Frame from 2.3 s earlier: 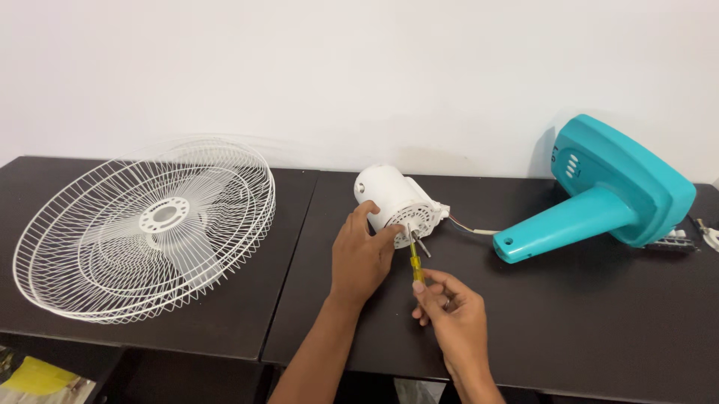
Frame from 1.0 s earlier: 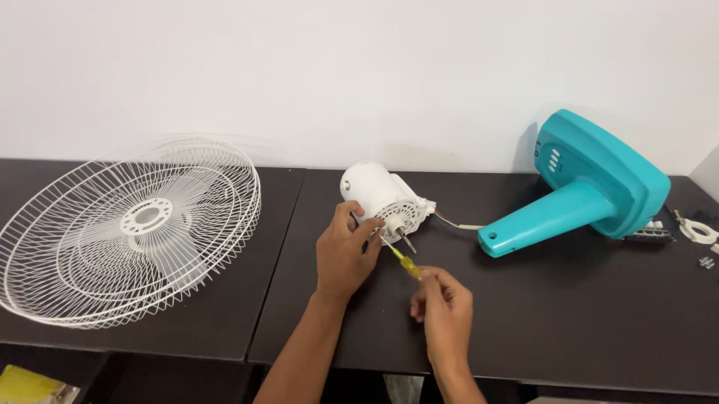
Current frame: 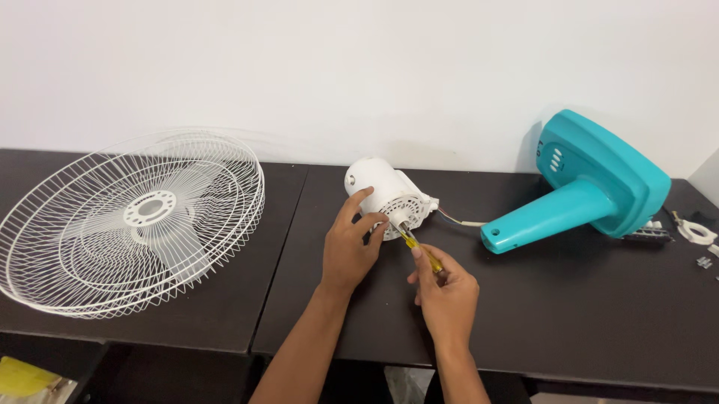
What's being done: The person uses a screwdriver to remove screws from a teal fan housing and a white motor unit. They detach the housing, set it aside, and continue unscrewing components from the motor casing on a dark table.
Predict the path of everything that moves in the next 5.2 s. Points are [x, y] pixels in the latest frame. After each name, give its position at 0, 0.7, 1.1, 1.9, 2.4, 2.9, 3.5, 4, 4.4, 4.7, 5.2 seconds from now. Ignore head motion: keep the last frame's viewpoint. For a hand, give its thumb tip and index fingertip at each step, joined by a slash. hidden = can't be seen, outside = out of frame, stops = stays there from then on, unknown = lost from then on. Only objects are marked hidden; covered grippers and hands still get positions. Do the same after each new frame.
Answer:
right hand: [415, 249]/[415, 245] [407, 256]/[415, 241] [408, 257]/[416, 243] [405, 260]/[412, 252] [409, 260]/[417, 247] [408, 265]/[408, 248] [413, 260]/[417, 245] [410, 265]/[417, 244] [408, 259]/[411, 247] [416, 260]/[414, 245] [424, 256]/[426, 243]

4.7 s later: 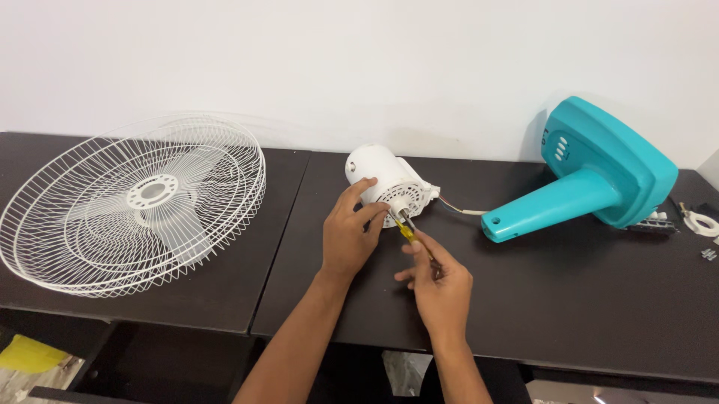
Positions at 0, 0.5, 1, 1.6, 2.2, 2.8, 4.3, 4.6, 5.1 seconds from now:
yellow-handled screwdriver: [411, 236] [420, 233] [416, 232] [416, 231] [427, 174] [413, 189] [425, 189] stops
left hand: [385, 212]/[385, 204] [380, 214]/[382, 205] [380, 209]/[361, 187] [379, 209]/[362, 183] [382, 210]/[365, 193] stops
right hand: [415, 247]/[414, 232] [423, 242]/[425, 229] [421, 238]/[419, 227] [419, 241]/[420, 227] [434, 161]/[434, 160] [421, 178]/[423, 169] [433, 179]/[437, 170] stops

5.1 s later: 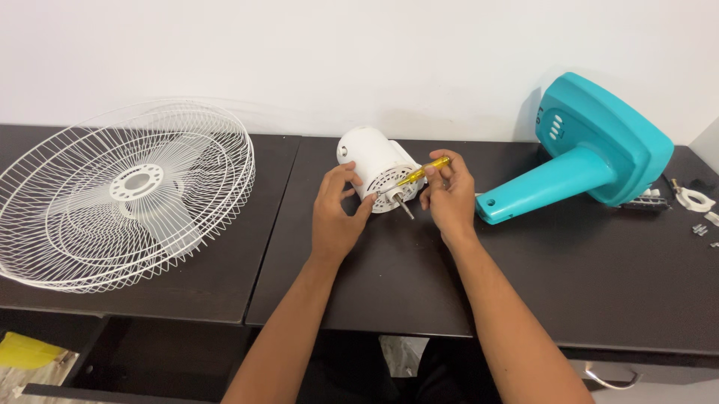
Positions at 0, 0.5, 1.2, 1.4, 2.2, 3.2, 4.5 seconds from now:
yellow-handled screwdriver: [417, 174] [417, 175] [426, 175] [428, 184] [440, 172] [442, 179] [440, 182]
left hand: [374, 196]/[358, 180] [378, 198]/[378, 189] [383, 199]/[375, 194] [379, 190]/[368, 189] [376, 186]/[362, 189] [374, 185]/[364, 171] [376, 186]/[364, 181]
right hand: [428, 166]/[430, 157] [428, 166]/[431, 156] [437, 158]/[437, 156] [435, 159]/[432, 159] [448, 155]/[461, 156] [451, 162]/[463, 167] [449, 168]/[457, 173]

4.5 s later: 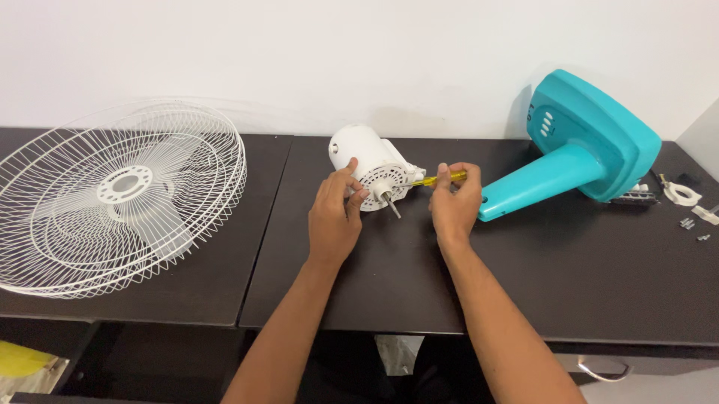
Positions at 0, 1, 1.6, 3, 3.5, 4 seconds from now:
yellow-handled screwdriver: [433, 181] [432, 181] [434, 177] [435, 177] [431, 182] [424, 194]
left hand: [369, 185]/[357, 180] [369, 186]/[355, 191] [366, 181]/[356, 163] [369, 182]/[356, 162] [369, 182]/[356, 163] [367, 181]/[354, 170]
right hand: [441, 166]/[449, 172] [442, 166]/[447, 173] [444, 159]/[455, 162] [446, 160]/[454, 167] [441, 164]/[448, 176] [432, 179]/[436, 186]

